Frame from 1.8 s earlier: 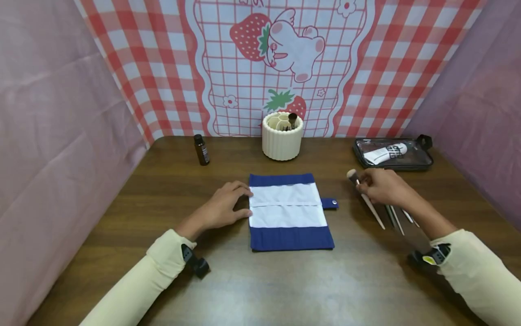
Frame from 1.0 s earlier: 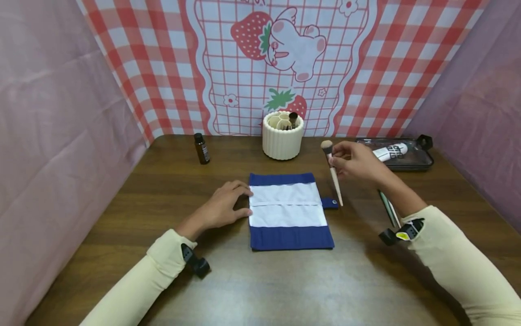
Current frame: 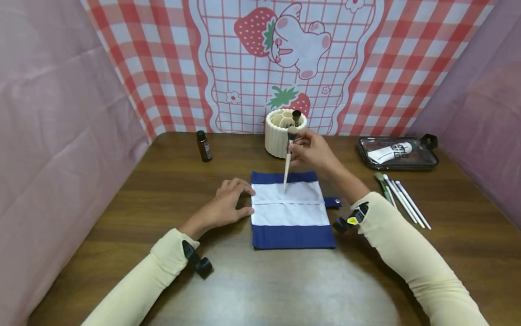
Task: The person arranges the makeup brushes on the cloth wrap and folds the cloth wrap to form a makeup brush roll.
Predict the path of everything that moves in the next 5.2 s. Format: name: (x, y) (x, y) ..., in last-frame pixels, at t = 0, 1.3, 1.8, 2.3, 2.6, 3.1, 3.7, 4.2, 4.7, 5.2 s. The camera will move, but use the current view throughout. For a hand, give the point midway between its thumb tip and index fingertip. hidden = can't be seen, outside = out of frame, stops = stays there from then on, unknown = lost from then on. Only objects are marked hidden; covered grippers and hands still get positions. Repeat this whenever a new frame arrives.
large beige-handled makeup brush: (288, 160) (265, 187) (263, 201) (263, 207) stops
green makeup brush: (388, 196) (388, 196) (388, 196) (388, 196) (388, 196) (388, 196) (388, 196) (378, 195) (357, 176) (332, 163)
right hand: (290, 142) (267, 168) (264, 185) (269, 184) (302, 170) (373, 171) (374, 181) (366, 176) (348, 151) (329, 140)

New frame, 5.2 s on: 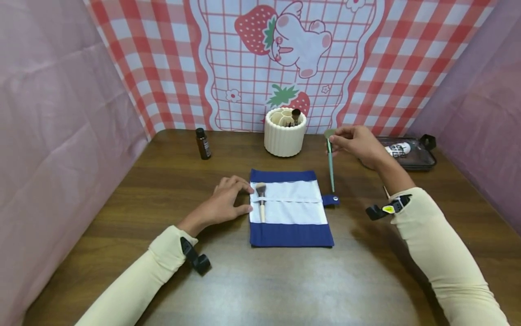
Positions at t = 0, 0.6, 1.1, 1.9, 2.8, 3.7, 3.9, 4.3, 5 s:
green makeup brush: (331, 162) (300, 159) (283, 168) (278, 190) (279, 203) stops
right hand: (329, 139) (301, 138) (287, 146) (279, 167) (279, 186) (347, 165) (366, 168) (383, 176) (385, 163)

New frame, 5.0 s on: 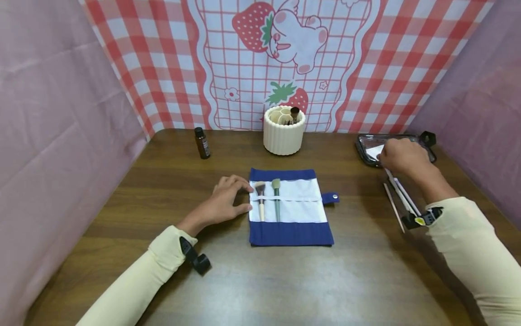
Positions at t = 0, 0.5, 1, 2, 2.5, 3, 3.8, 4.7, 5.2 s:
pale lavender makeup brush: (395, 186) (369, 168) (332, 161) (288, 170) (288, 187) (289, 195) (290, 204) stops
right hand: (385, 158) (358, 143) (325, 141) (288, 151) (286, 164) (287, 173) (295, 174) (393, 172) (397, 184)

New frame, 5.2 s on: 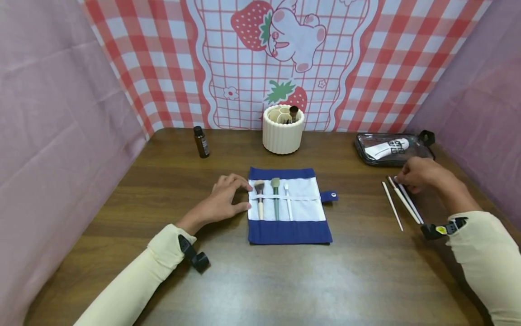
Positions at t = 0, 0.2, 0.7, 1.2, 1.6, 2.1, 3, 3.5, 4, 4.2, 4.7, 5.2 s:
pale lavender makeup brush: (410, 201) (418, 201) (413, 176) (375, 158) (337, 153) (306, 161) (297, 183) (298, 196) (300, 202) stops
right hand: (396, 182) (396, 182) (402, 152) (369, 135) (334, 132) (306, 139) (296, 163) (294, 176) (298, 189) (300, 186) (337, 163) unknown

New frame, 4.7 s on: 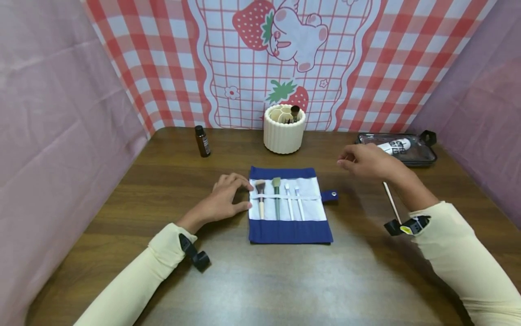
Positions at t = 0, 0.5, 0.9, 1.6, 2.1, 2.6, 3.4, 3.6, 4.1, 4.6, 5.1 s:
slim cream makeup brush: (402, 198) (402, 198) (415, 202) (393, 168) (354, 162) (324, 161) (304, 172) (304, 178) (306, 194) (307, 199) (307, 201)

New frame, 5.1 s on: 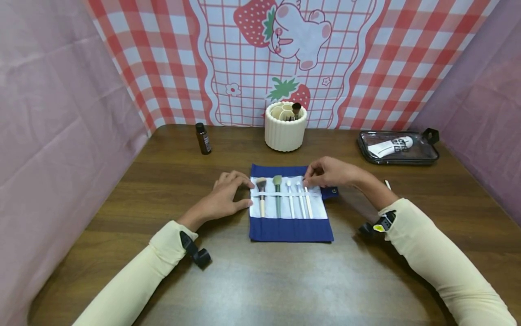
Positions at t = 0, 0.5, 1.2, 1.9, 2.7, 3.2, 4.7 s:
thin pale pink makeup brush: (388, 185) (391, 194) (397, 207) (391, 190) (351, 154) (319, 160) (316, 200)
right hand: (305, 182) (326, 172) (386, 184) (378, 168) (347, 129) (320, 136) (314, 185)

